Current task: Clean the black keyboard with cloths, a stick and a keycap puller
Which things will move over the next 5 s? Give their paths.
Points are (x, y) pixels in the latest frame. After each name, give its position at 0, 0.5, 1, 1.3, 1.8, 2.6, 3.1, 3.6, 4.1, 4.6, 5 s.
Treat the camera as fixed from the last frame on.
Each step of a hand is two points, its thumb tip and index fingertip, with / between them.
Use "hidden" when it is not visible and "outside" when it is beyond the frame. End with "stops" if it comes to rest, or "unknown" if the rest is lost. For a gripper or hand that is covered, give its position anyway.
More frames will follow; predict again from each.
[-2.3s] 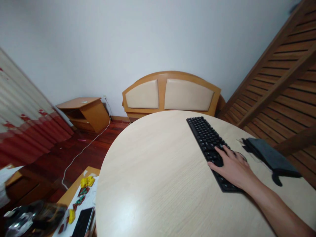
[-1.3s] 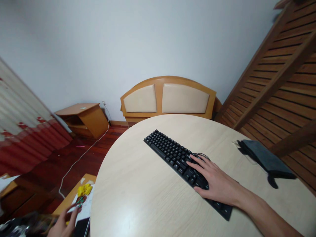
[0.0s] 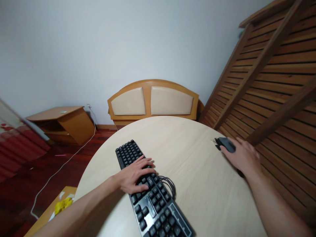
black keyboard: (143, 184) (143, 175) (116, 165) (112, 148) (116, 139) (113, 143) stops
gray pouch with black strap: (232, 150) (224, 149) (168, 144) (143, 140) (134, 137) (133, 139) stops
left hand: (150, 190)/(158, 173) (165, 203)/(167, 189) (127, 176)/(125, 158) (117, 160)/(117, 145) (118, 150)/(119, 138) (159, 152)/(158, 146) (165, 160)/(164, 149) (163, 158)/(163, 147) (163, 158)/(162, 147) unknown
right hand: (220, 145)/(224, 138) (215, 148)/(220, 142) (164, 151)/(170, 139) (135, 147)/(143, 136) (125, 142)/(134, 134) (186, 153)/(186, 146) (179, 158)/(177, 147) stops

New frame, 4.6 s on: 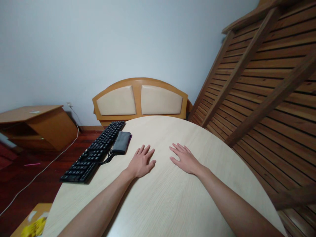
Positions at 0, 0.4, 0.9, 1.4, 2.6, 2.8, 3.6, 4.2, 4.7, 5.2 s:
black keyboard: (98, 149) (98, 149) (98, 147) (99, 146) (95, 179) (107, 188) (161, 198) (167, 167) (165, 165) (169, 167)

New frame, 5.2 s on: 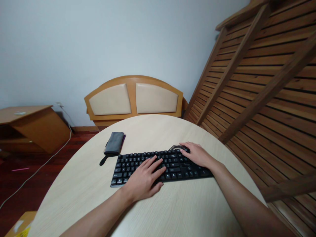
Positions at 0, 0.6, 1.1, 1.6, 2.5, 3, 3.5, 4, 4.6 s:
black keyboard: (163, 167) (169, 164) (170, 162) (169, 162) (168, 159) (160, 157) (159, 150) (159, 155) (159, 154)
left hand: (161, 184)/(167, 168) (163, 177)/(167, 165) (158, 174)/(162, 161) (161, 175)/(161, 158) (152, 166)/(156, 158) (145, 156)/(147, 149) (141, 147)/(142, 140) (143, 149)/(144, 142) (154, 166)/(152, 149)
right hand: (181, 149)/(178, 145) (185, 148)/(185, 148) (183, 148)/(182, 147) (177, 166)/(174, 147) (182, 165)/(179, 156) (183, 145)/(180, 139) (186, 140)/(187, 129) (190, 135)/(193, 131) (189, 136)/(191, 135)

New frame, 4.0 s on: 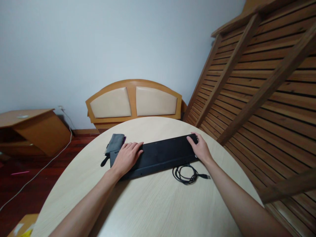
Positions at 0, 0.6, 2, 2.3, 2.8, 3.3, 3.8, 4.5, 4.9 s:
left hand: (142, 150)/(143, 143) (153, 167)/(151, 150) (150, 171)/(146, 147) (150, 171)/(147, 147) (150, 171)/(146, 148) (150, 171)/(146, 148) (151, 174)/(147, 148) (144, 156)/(142, 140) (141, 154)/(140, 147)
right hand: (188, 137)/(191, 133) (187, 138)/(188, 137) (183, 140)/(188, 130) (165, 159)/(164, 141) (162, 165)/(161, 146) (169, 158)/(169, 141) (177, 154)/(179, 134) (179, 151)/(182, 136) (179, 147)/(183, 137)

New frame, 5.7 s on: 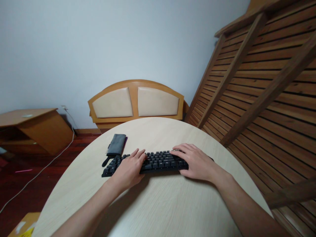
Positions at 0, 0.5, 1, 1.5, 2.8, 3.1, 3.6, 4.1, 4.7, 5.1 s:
black keyboard: (159, 162) (160, 168) (160, 168) (159, 168) hidden (159, 168) (166, 162) (170, 158) stops
gray pouch with black strap: (117, 144) (117, 144) (117, 144) (116, 143) (99, 144) (97, 147) stops
purple cloth: hidden hidden hidden (121, 143) (121, 143) (121, 143) (119, 144) (122, 148) (128, 153) (126, 151)
left hand: (139, 172)/(148, 159) (142, 184)/(155, 162) (148, 178)/(152, 159) (122, 148)/(122, 148) (102, 150)/(103, 149) (116, 148)/(118, 147) (121, 151)/(120, 150) unknown
right hand: (183, 168)/(170, 154) (181, 184)/(167, 154) (180, 188)/(167, 156) (182, 188)/(169, 155) unknown

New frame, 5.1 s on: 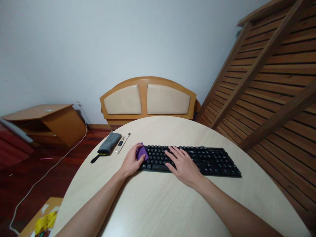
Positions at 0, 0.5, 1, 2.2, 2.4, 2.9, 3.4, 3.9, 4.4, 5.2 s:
purple cloth: (142, 153) (144, 151) (142, 151) (158, 162) (161, 169) (160, 171) (160, 170) (159, 170) (146, 157) (139, 151)
left hand: (144, 154)/(143, 146) (142, 153)/(140, 145) (141, 152)/(138, 143) (151, 162)/(153, 159) (155, 171)/(159, 166) (157, 171)/(159, 161) (156, 174)/(157, 172) (159, 172)/(157, 168) (142, 154)/(141, 153) (137, 153)/(141, 148)
right hand: (166, 163)/(165, 151) (168, 163)/(165, 153) (169, 163)/(165, 153) (161, 170)/(159, 159) (164, 167)/(161, 167) (166, 167)/(163, 166) (163, 172)/(160, 166) (164, 169)/(162, 167) (167, 163)/(164, 152) (166, 171)/(169, 149)

